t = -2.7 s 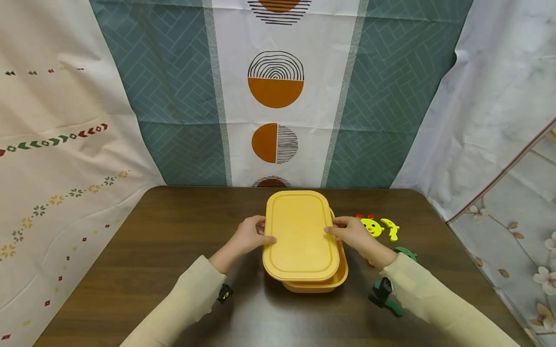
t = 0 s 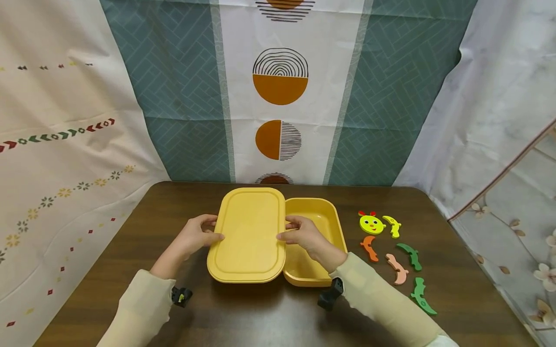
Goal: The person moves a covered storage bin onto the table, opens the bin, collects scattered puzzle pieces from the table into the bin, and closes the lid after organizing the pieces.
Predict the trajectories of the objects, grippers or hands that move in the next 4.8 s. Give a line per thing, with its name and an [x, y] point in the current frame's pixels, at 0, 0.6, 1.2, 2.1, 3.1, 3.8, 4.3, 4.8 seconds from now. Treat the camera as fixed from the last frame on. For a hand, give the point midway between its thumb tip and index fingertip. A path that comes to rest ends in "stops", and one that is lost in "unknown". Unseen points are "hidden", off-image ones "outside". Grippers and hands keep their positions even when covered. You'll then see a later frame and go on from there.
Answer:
yellow bin lid: [248, 234] [237, 239] [230, 244] [228, 251] [229, 256] stops
left hand: [218, 227] [208, 231] [202, 239] [200, 246] [199, 250] [201, 245] [207, 237] [219, 236]
right hand: [279, 227] [267, 232] [257, 237] [251, 247] [251, 253] [251, 251] [249, 249] [257, 241]

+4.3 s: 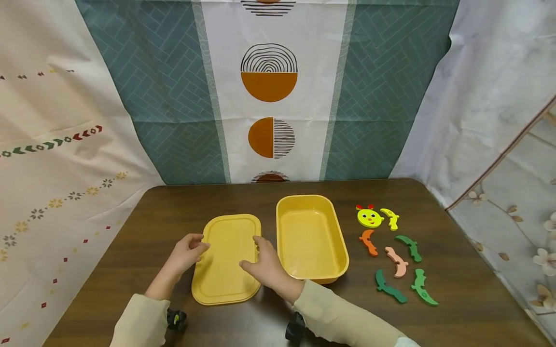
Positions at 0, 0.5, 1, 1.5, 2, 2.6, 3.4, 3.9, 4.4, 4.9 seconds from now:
left hand: [203, 241] [214, 239] [228, 237] [243, 242] [258, 246] [269, 254] [276, 262] stops
right hand: [245, 250] [252, 242] [266, 238] [285, 237] [301, 232] [318, 227] [345, 229] [356, 233] [362, 239] [366, 243]

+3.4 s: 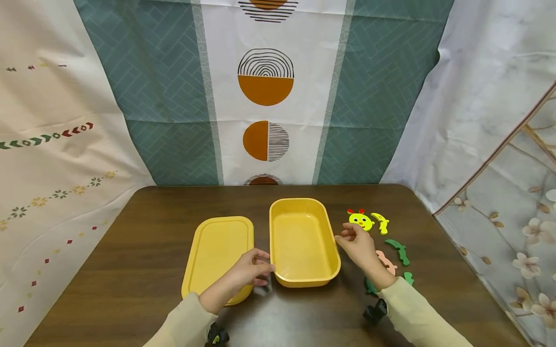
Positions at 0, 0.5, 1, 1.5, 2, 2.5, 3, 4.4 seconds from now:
orange curved puzzle piece: hidden hidden [356, 240] [357, 242] [357, 243] [356, 243] [355, 240] [320, 242]
right hand: [338, 232] [348, 236] [354, 242] [357, 246] [358, 248] [357, 249] [356, 246] [323, 246]

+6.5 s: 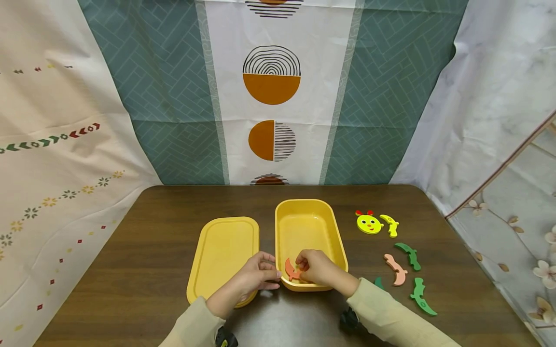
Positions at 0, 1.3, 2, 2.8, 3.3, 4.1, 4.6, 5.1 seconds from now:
right hand: [297, 273] [308, 254] [329, 246] [355, 246] [370, 247] [385, 253] [388, 259] [389, 262]

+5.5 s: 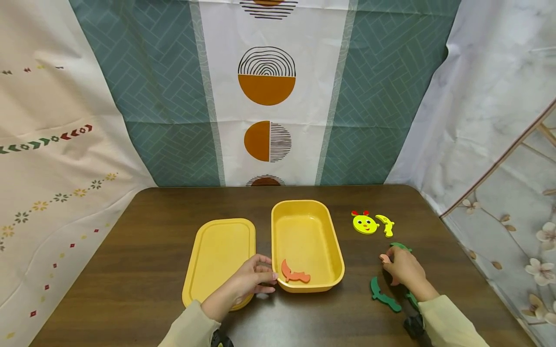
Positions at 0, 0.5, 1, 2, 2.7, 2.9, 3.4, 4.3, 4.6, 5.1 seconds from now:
pink curved puzzle piece: [389, 267] [389, 267] [386, 264] [369, 250] [343, 242] [338, 242] [320, 244] [309, 253] [307, 254] [306, 259]
right hand: [385, 262] [385, 263] [382, 260] [366, 248] [341, 240] [335, 240] [319, 247] [307, 256] stops

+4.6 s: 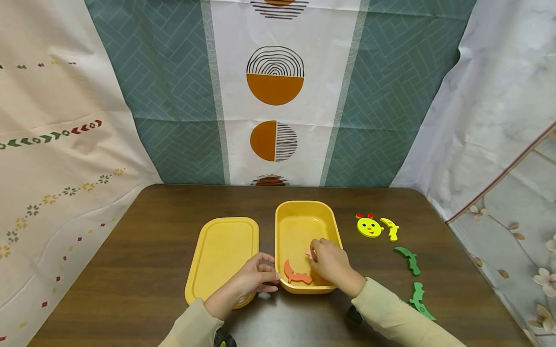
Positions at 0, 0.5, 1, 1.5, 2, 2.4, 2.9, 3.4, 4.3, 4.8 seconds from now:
pink curved puzzle piece: [312, 255] [311, 260] [320, 265] stops
right hand: [310, 260] [312, 261] [312, 254] [320, 251] [339, 247] [354, 249] [371, 262] [379, 282] [378, 295] [377, 301]

